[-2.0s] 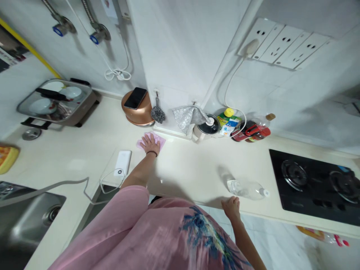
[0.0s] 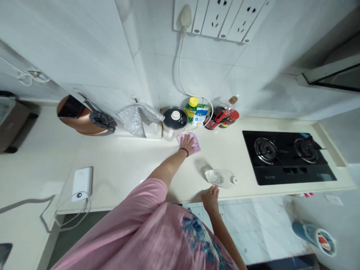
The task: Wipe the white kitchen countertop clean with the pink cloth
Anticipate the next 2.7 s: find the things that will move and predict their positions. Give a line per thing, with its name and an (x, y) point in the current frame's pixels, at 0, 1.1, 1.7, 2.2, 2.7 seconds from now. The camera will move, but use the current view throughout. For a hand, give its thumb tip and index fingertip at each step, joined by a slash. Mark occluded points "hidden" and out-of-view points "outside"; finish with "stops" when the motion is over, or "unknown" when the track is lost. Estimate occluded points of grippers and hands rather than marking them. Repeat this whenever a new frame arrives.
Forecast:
pink cloth: (188, 143) (146, 149) (130, 151) (181, 170) (143, 159)
left hand: (194, 147)/(193, 138) (153, 151)/(151, 142) (138, 150)/(132, 143) (187, 177)/(189, 165) (150, 162)/(148, 152)

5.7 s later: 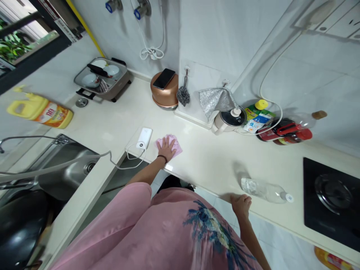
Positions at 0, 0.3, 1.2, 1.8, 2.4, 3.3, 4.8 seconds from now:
pink cloth: (169, 146) (162, 157) (222, 180) (183, 145) (226, 184) (233, 143) (222, 141)
left hand: (176, 150)/(174, 141) (168, 162)/(169, 152) (224, 189)/(231, 183) (189, 148)/(186, 139) (229, 194)/(236, 188) (239, 150)/(240, 141) (228, 146)/(229, 138)

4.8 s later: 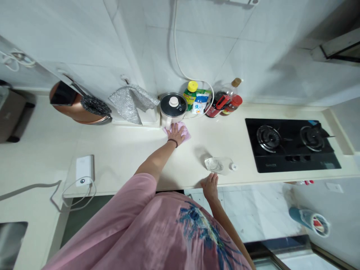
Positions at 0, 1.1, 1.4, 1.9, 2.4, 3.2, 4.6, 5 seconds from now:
pink cloth: (178, 133) (169, 171) (166, 144) (165, 142) (159, 179) (153, 137) (144, 141) (141, 141)
left hand: (184, 136)/(183, 127) (177, 178)/(178, 165) (174, 148)/(171, 139) (173, 144)/(170, 135) (167, 185)/(168, 173) (161, 140)/(157, 132) (152, 142)/(148, 134) (149, 143)/(145, 134)

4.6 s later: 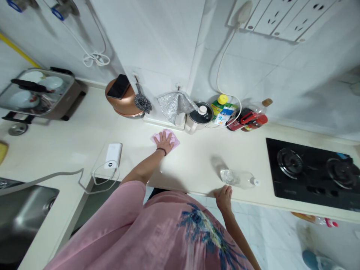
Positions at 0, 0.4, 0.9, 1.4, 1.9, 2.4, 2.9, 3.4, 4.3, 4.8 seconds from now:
pink cloth: (166, 140) (163, 140) (152, 169) (156, 149) (156, 134) (147, 165) (146, 165) (148, 135) (140, 159) (141, 171)
left hand: (173, 143)/(170, 135) (170, 144)/(168, 134) (159, 174)/(159, 163) (163, 152)/(161, 143) (163, 137)/(159, 127) (154, 167)/(152, 156) (153, 167)/(150, 156) (155, 136)/(152, 128) (147, 160)/(144, 151) (149, 173)/(145, 162)

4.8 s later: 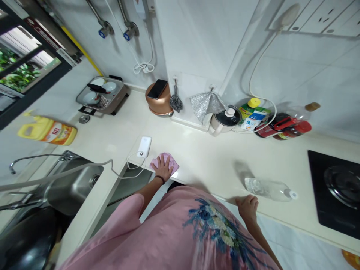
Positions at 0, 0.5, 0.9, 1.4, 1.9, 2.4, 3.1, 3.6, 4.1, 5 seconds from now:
pink cloth: (165, 164) (164, 145) (170, 133) (209, 151) (190, 143) (171, 146) (198, 168) (162, 161) (208, 180) (167, 152)
left hand: (171, 167)/(168, 157) (170, 145)/(166, 138) (176, 133)/(171, 127) (216, 156)/(216, 147) (196, 147)/(195, 138) (177, 147)/(173, 140) (205, 175)/(206, 164) (168, 166)/(168, 156) (212, 191)/(218, 181) (175, 153)/(171, 145)

